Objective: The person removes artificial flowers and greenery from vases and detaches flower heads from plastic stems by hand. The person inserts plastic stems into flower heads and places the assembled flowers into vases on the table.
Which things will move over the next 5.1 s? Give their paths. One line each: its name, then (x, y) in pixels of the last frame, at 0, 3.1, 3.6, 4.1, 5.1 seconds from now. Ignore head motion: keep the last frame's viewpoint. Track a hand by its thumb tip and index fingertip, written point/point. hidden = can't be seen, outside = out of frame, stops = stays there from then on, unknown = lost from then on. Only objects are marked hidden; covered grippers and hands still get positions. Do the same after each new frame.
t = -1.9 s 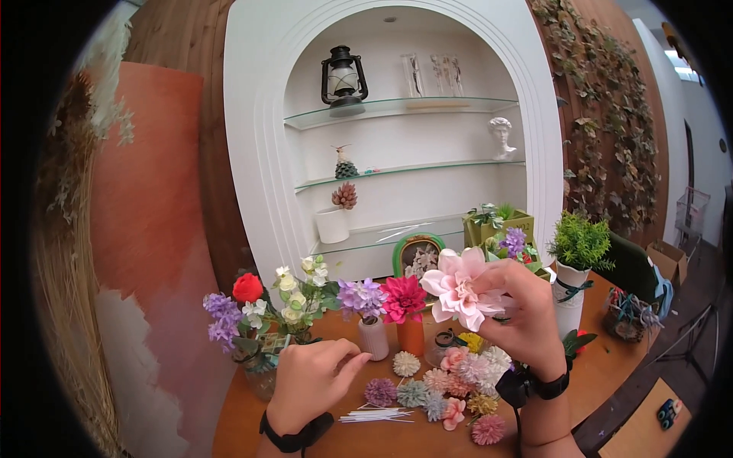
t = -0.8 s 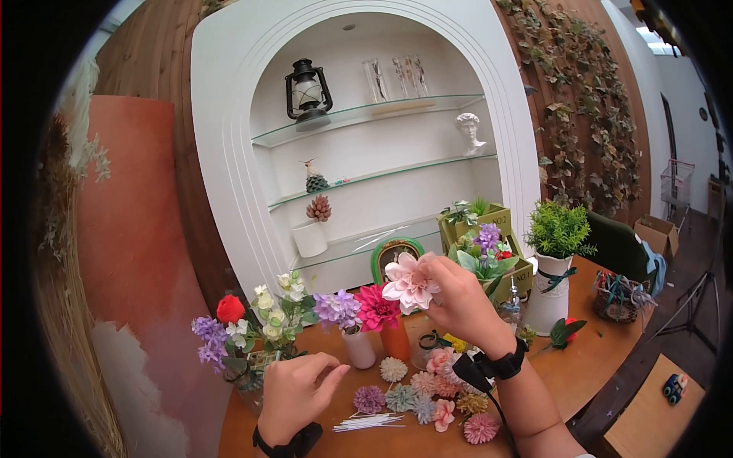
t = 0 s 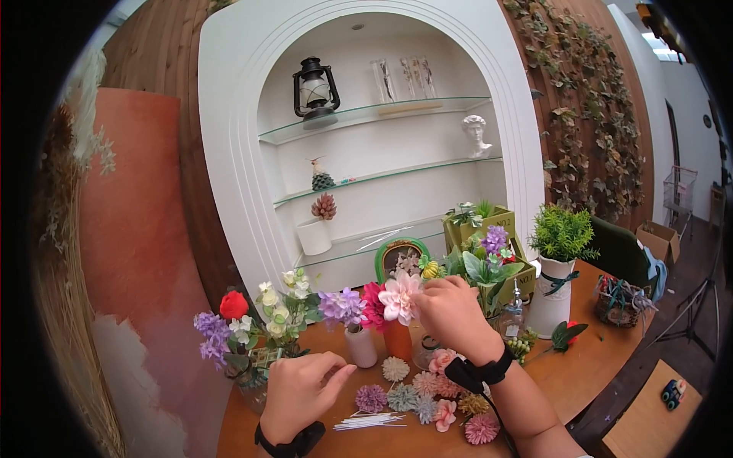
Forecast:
red rose with leafy stem: (568, 333) (568, 333) (584, 301) (610, 220) (567, 173)

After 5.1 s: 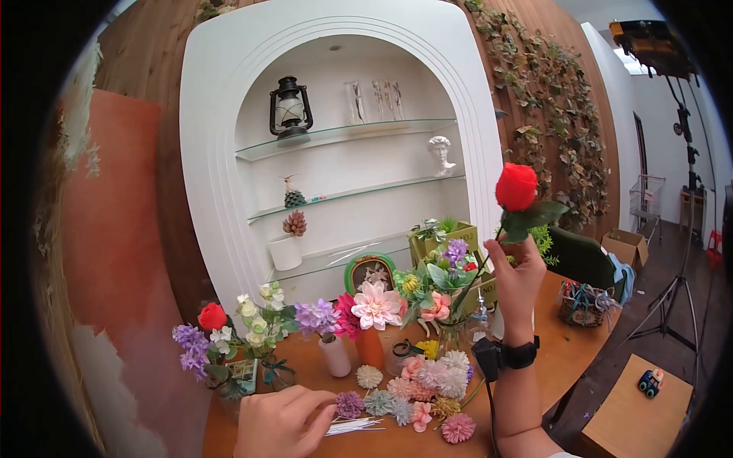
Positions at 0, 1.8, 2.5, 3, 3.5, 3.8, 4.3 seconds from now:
red rose with leafy stem: (517, 190) (504, 212) (487, 236) (474, 275) stops
right hand: (491, 242)/(499, 243) (482, 247)/(491, 250) (474, 265)/(483, 260) (475, 247)/(506, 218) (498, 243)/(499, 247) (450, 299)/(455, 299) (405, 332)/(414, 326)

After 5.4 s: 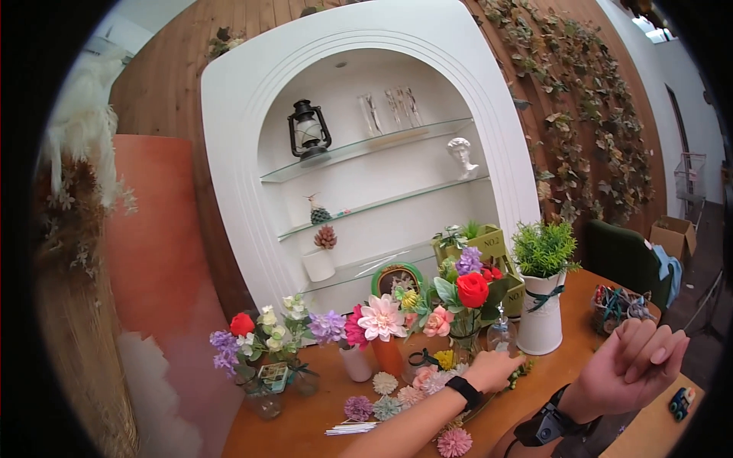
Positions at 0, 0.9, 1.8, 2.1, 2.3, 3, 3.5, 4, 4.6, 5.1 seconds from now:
green berry sprig: (518, 371) (389, 285) (304, 244) (316, 261) (318, 265) (319, 270) (333, 286) (352, 296) stops
left hand: (503, 378)/(522, 360) (378, 317)/(366, 300) (308, 266)/(298, 255) (318, 281)/(310, 270) (320, 282)/(312, 273) (321, 291)/(314, 283) (327, 302)/(309, 290) (334, 298)/(335, 286) (333, 304)/(327, 305) (344, 321)/(334, 325)
right hand: (684, 337)/(655, 366) (664, 320)/(639, 346) (608, 295)/(588, 328) (613, 296)/(597, 328) (613, 297)/(597, 328) (616, 298)/(599, 330) (613, 297)/(597, 329) (607, 299)/(589, 331) (605, 299)/(585, 331) (594, 298)/(574, 331)

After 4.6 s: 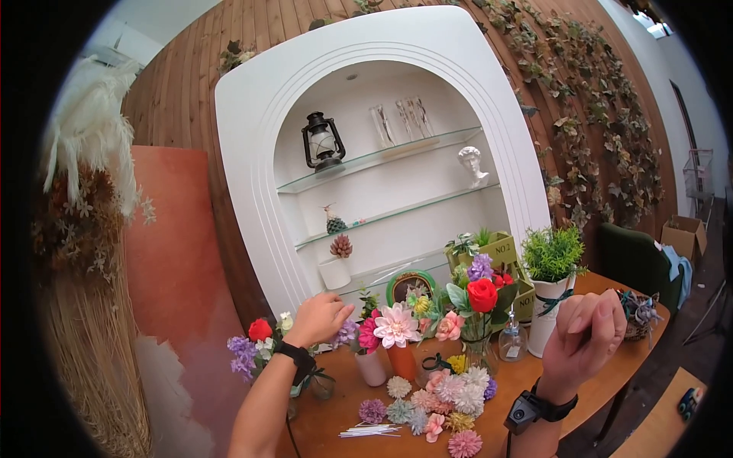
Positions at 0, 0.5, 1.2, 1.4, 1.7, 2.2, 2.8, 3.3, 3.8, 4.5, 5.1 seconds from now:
mauve pompom flower head: (372, 411) (372, 411) (372, 411) (372, 411) (372, 411) (372, 411) (372, 411) (372, 411) (372, 411) (345, 386) (351, 394)
left hand: (350, 310)/(343, 311) (360, 325)/(351, 329) (388, 429)/(372, 426) (372, 418)/(357, 413) (392, 426)/(395, 406) (359, 434)/(348, 418) (366, 433)/(356, 424) (365, 434)/(355, 427) (369, 424)/(372, 401) (338, 396)/(343, 382) (349, 399)/(353, 393)
right hand: (602, 299)/(585, 331) (591, 299)/(575, 330) (550, 306)/(539, 333) (529, 308)/(520, 336) (508, 312)/(497, 336) (515, 311)/(504, 336) unknown

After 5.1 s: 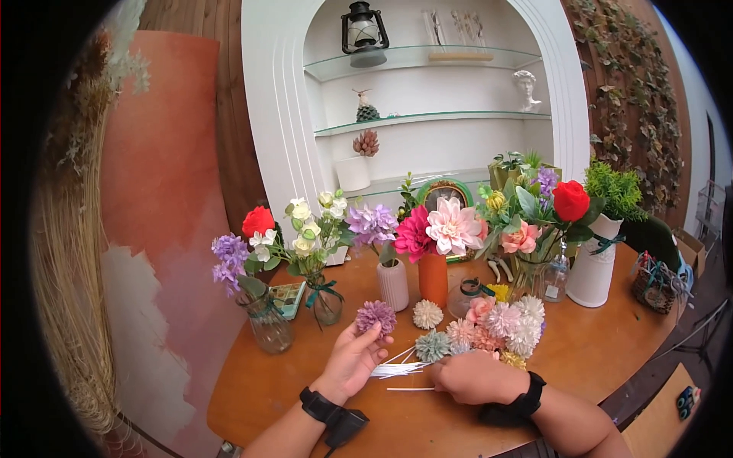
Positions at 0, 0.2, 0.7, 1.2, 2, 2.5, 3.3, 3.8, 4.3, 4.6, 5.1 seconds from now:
mauve pompom flower head: (376, 318) (374, 316) (391, 325) (397, 333) (398, 333) stops
white plastic stem: (411, 389) (415, 366) (417, 338) (414, 349) (415, 352) stops
left hand: (377, 325)/(380, 317) (369, 321)/(378, 318) (376, 322)/(386, 310) (397, 343)/(392, 317) (397, 344)/(389, 321) stops
right hand: (450, 386)/(446, 378) (448, 370)/(439, 364) (438, 375)/(426, 369) (439, 377)/(427, 373) stops

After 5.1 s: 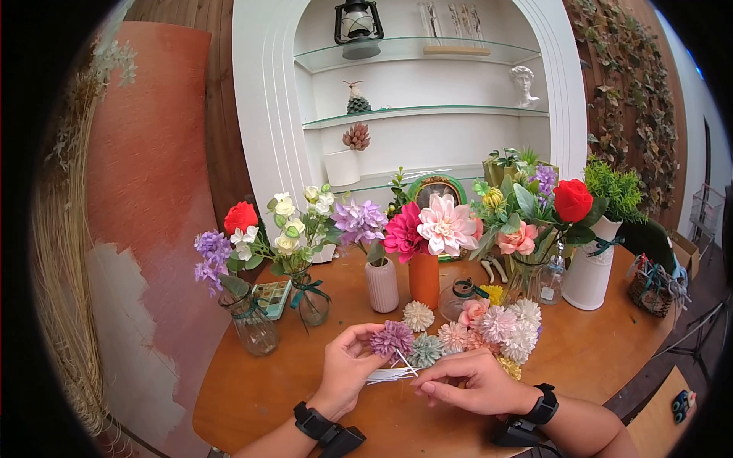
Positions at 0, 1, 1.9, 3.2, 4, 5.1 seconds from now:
mauve pompom flower head: (392, 340) (400, 343) (498, 274) (465, 285) stops
white plastic stem: (407, 364) (413, 379) hidden hidden hidden hidden
sage green pompom flower head: (425, 350) (425, 350) (425, 350) (420, 350) (393, 369) (379, 339)
white plastic stem: hidden hidden hidden hidden (422, 359) (417, 376)
left hand: (389, 352)/(383, 327) (394, 356)/(388, 329) (392, 379)/(390, 359) (405, 376)/(408, 352) (395, 391)/(401, 373) (378, 347)/(386, 326)
right hand: (429, 387)/(415, 385) (427, 384)/(418, 367) (504, 290)/(510, 276) (441, 367)/(442, 359) (445, 367)/(449, 361) (451, 386)/(443, 373)

